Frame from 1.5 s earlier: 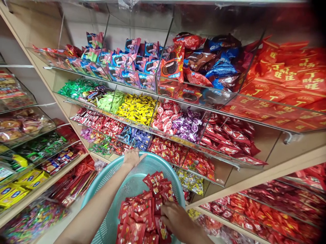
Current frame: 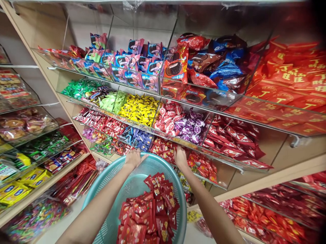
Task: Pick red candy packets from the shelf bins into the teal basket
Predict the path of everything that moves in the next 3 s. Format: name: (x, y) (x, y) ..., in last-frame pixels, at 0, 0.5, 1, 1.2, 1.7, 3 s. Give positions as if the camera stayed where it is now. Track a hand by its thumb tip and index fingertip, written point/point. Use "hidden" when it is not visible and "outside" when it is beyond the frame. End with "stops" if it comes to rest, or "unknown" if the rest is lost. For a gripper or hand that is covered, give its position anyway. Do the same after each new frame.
red candy packet: (174, 153) (172, 158) (164, 179) (159, 189) (158, 184) (158, 180)
right hand: (176, 151)/(177, 146) (173, 158)/(173, 149) unknown

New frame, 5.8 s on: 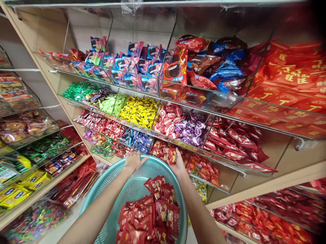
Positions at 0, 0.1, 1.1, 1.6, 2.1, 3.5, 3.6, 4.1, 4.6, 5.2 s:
red candy packet: (172, 155) (170, 157) (142, 176) (138, 185) (143, 194) stops
right hand: (175, 147)/(171, 150) (172, 148)/(168, 151) (136, 181)/(136, 171) (132, 190)/(132, 181) (135, 194)/(137, 189) (161, 149)/(160, 153) (162, 148)/(162, 151) (161, 143)/(162, 146) unknown

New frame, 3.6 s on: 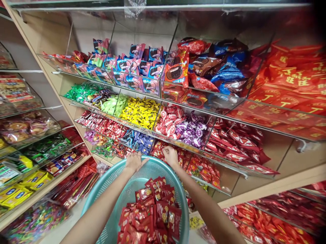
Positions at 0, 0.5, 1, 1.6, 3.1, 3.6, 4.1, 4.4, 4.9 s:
red candy packet: hidden hidden hidden hidden hidden (174, 159) (147, 185) (149, 192) (150, 192)

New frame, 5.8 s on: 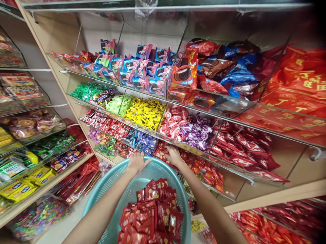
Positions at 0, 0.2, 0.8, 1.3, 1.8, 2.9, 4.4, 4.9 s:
red candy packet: hidden hidden hidden (166, 151) (173, 158) (164, 175) (151, 189) (149, 193)
right hand: (166, 155)/(164, 147) (163, 153)/(165, 148) (161, 153)/(166, 148) (161, 155)/(166, 148) (174, 152)/(172, 153) (160, 176)/(157, 173) (157, 191)/(158, 189) (152, 188)/(150, 188)

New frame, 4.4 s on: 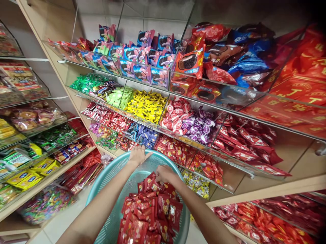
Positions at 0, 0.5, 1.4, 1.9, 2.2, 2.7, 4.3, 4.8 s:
red candy packet: hidden hidden hidden hidden hidden hidden (167, 155) (153, 167)
right hand: (158, 182)/(158, 180) (152, 179)/(150, 180) (146, 183)/(150, 186) (147, 187)/(149, 188) (159, 162)/(158, 164) (175, 150)/(181, 145) (164, 152)/(164, 150) unknown

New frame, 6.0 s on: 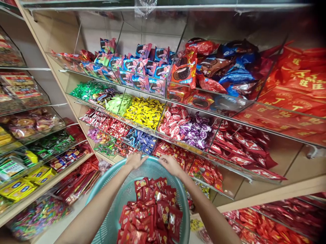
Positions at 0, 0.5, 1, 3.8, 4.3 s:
right hand: (159, 161)/(159, 164) (173, 167)/(175, 165) (172, 153)/(178, 152) (169, 158)/(170, 154) (173, 156)/(175, 153)

